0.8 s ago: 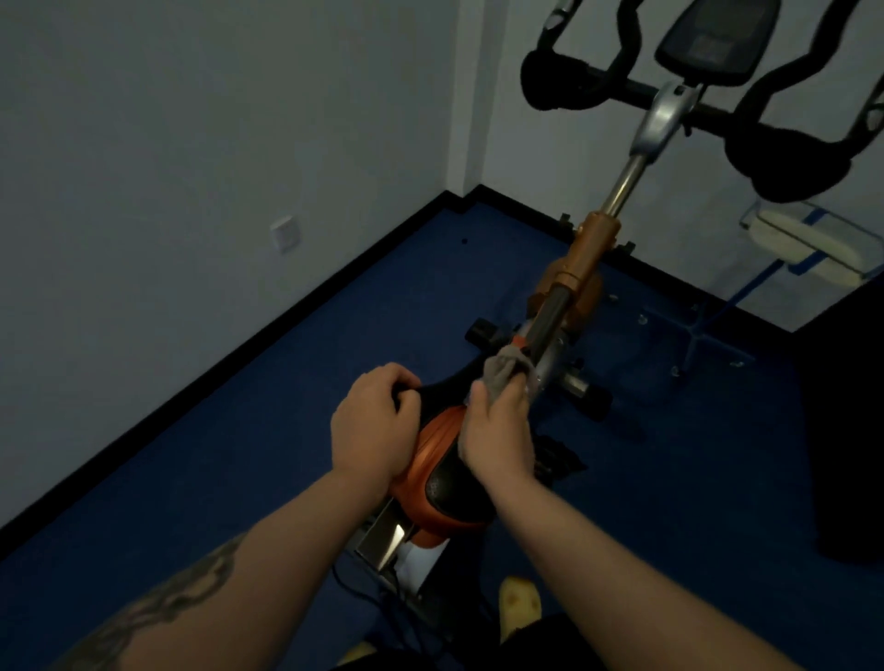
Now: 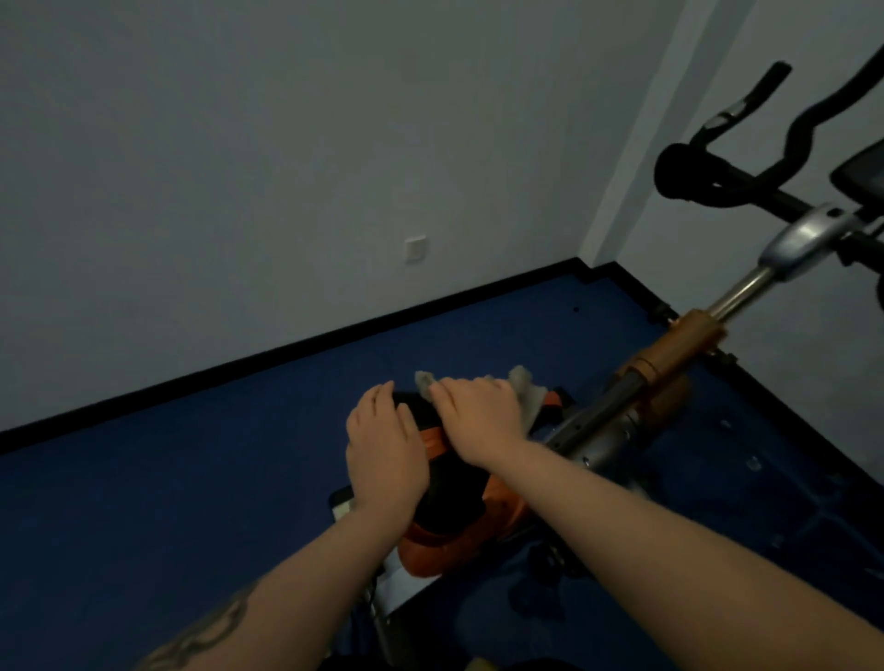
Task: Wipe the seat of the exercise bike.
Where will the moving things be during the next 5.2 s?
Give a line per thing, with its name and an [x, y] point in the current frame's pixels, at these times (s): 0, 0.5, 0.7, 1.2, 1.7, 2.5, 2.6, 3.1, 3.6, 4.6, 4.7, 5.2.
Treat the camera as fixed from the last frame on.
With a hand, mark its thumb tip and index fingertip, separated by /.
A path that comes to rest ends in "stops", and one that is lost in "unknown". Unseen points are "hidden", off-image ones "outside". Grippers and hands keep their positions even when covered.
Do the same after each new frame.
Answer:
gray rag: [508, 390] [498, 395] [489, 396] [513, 392] [487, 400] [553, 370] [556, 393] [480, 427] [455, 448] [411, 429] [411, 420] [423, 428]
left hand: [399, 402]/[387, 380] [389, 398]/[388, 380] [378, 399]/[379, 382] [373, 403]/[379, 384] [392, 398]/[392, 382] [441, 405]/[444, 390] [442, 404]/[445, 389] [429, 385]/[445, 390] [413, 387]/[436, 389] [366, 385]/[393, 379] stops
right hand: [432, 389]/[439, 405] [425, 381]/[428, 396] [468, 408]/[451, 392] [472, 396]/[464, 395] [466, 422]/[456, 395] [552, 372]/[538, 379] [534, 394]/[549, 391] [448, 434]/[481, 412] [411, 449]/[452, 422] [367, 449]/[371, 412] [360, 443]/[362, 421] [389, 457]/[384, 425]

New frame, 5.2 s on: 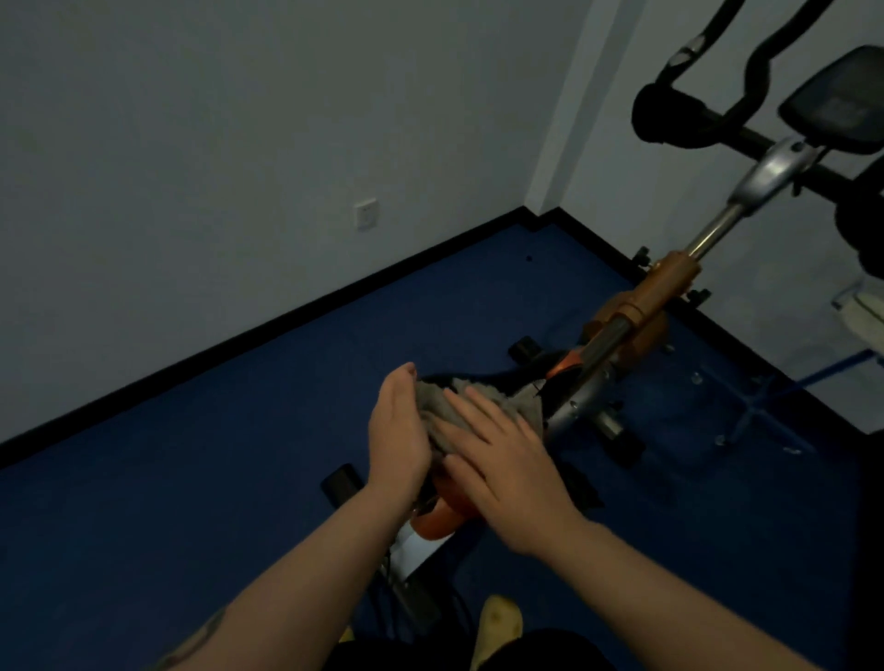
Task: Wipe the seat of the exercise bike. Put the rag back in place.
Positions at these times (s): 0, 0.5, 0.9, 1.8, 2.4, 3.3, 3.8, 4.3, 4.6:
gray rag: [472, 411] [545, 353] [529, 389] [692, 656] outside outside outside outside outside
left hand: [400, 373]/[421, 363] [438, 385]/[427, 363] [495, 386]/[496, 328] [659, 510]/[660, 525] outside outside outside outside outside
right hand: [446, 447]/[427, 415] [526, 348]/[519, 358] [525, 355]/[498, 357] outside outside outside outside outside outside

